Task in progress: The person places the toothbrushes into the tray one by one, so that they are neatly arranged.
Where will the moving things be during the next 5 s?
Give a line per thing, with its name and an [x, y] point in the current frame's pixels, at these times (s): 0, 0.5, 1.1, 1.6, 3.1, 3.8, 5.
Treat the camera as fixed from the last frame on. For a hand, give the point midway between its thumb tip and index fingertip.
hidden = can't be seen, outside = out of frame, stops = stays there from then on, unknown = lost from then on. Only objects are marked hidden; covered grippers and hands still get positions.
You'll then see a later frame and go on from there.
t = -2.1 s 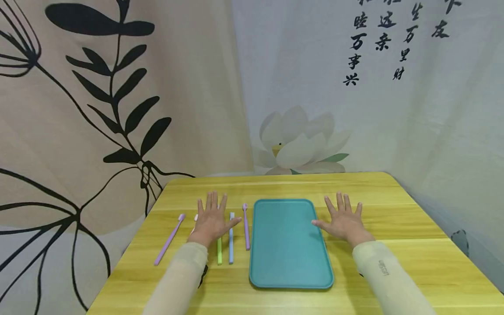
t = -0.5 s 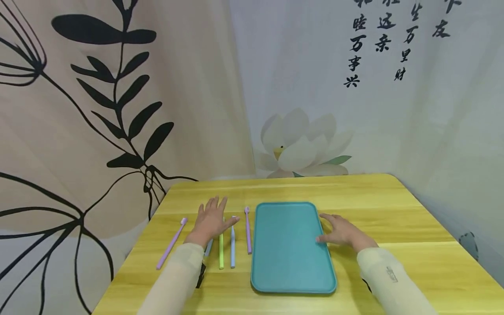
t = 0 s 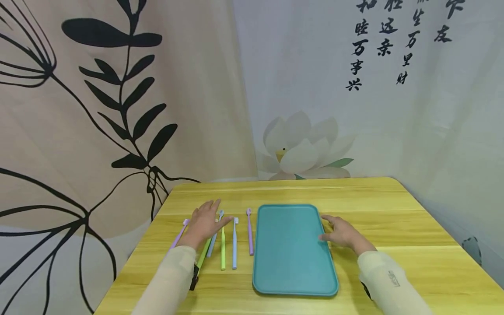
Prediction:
left hand: [221, 208] [207, 204] [188, 202] [174, 211] [171, 234] stops

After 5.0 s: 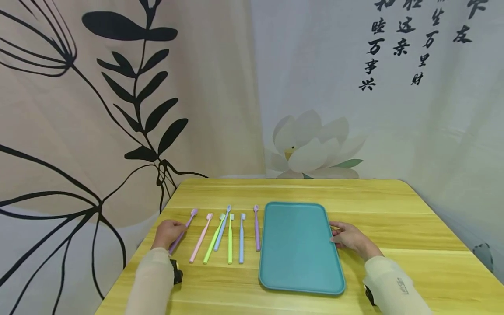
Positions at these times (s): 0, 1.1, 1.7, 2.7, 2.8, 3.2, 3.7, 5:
purple toothbrush: [183, 233] [235, 209] [269, 212] [306, 229] [307, 231] [316, 236] [318, 239] [323, 238]
left hand: [181, 228] [235, 201] [267, 207] [303, 222] [305, 224] [313, 229] [316, 234] [319, 237]

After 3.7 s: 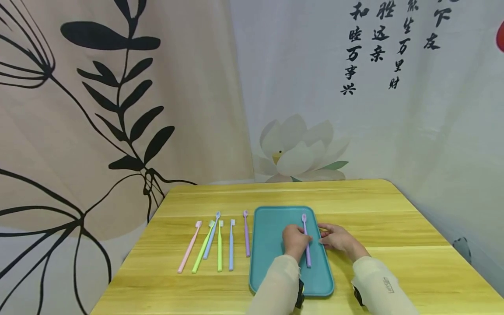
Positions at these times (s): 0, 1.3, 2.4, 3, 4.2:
left hand: [304, 236] [307, 239] [280, 218] [246, 209] [184, 223]

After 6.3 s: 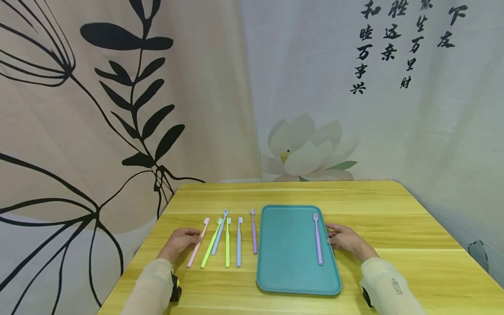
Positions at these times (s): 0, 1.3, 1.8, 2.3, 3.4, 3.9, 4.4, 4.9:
pink toothbrush: [198, 242] [198, 236] [205, 224] [223, 218] [252, 216] [265, 216] [277, 219] [288, 224]
left hand: [196, 236] [197, 230] [204, 219] [221, 212] [250, 210] [262, 211] [274, 214] [285, 219]

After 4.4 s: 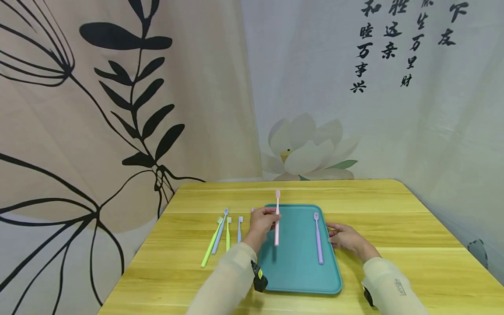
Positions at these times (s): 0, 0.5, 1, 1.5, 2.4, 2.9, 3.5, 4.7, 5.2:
pink toothbrush: [277, 218] [288, 223] [298, 229] [304, 233] [308, 236] stops
left hand: [275, 213] [286, 218] [295, 224] [300, 228] [304, 232] [304, 235] [304, 233] [286, 206] [259, 201]

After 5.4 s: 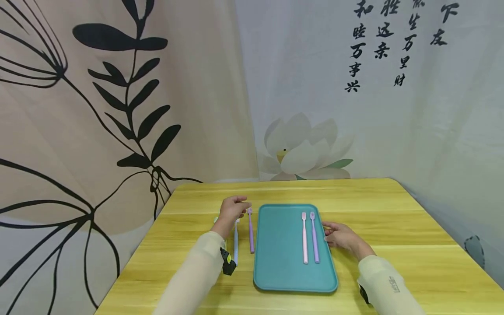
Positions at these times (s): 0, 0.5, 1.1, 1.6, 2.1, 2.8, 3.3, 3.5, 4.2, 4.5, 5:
left hand: [245, 201] [221, 205] [204, 219] [203, 228] [204, 234] [205, 236] [206, 236] [206, 236] [206, 235] [204, 233] [201, 228]

